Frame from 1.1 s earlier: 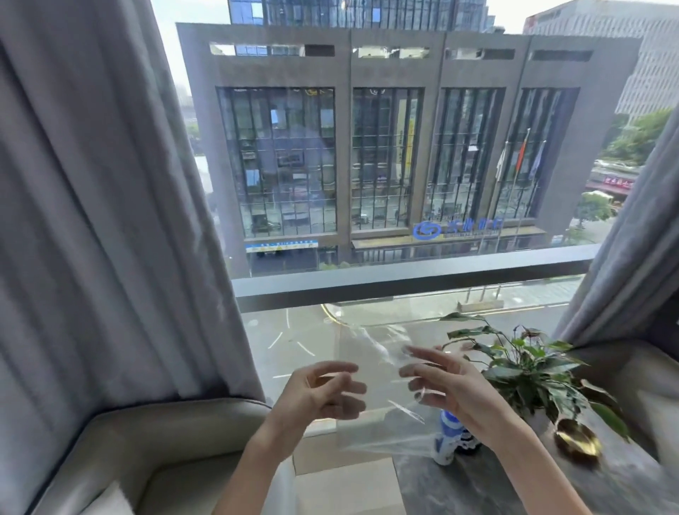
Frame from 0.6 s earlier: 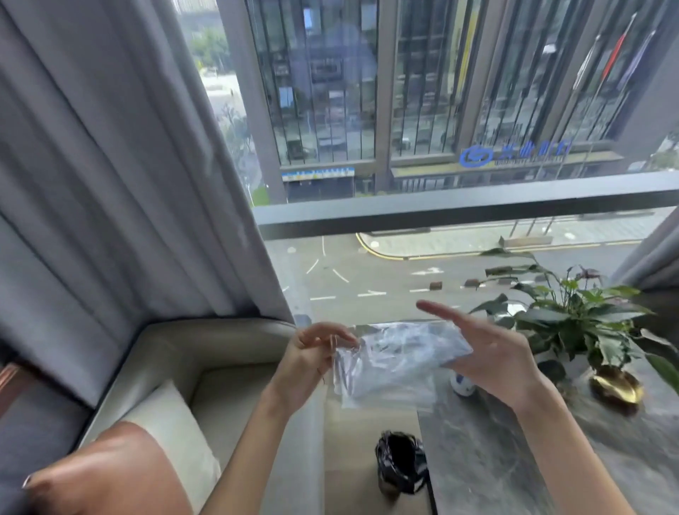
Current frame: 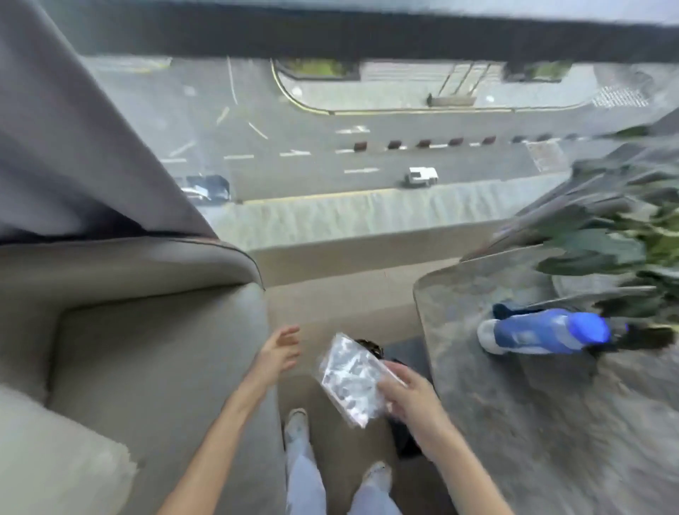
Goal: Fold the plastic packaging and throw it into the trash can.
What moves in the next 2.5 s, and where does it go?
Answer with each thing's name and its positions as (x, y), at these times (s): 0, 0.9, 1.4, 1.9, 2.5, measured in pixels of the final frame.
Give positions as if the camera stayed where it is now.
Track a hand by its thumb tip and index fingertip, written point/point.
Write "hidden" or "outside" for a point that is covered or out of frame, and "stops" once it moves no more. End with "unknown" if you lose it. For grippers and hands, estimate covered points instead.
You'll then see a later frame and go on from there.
clear plastic packaging: (353, 379) (370, 377) (358, 373) (363, 372) (360, 367)
left hand: (292, 355)/(296, 335) (350, 383)/(346, 366) (344, 384)/(342, 366) (349, 381)/(345, 365) (347, 377)/(344, 365)
right hand: (380, 390)/(374, 373) (387, 377)/(384, 368) (369, 367)/(365, 359) (374, 366)/(370, 353) (373, 366)/(369, 353)

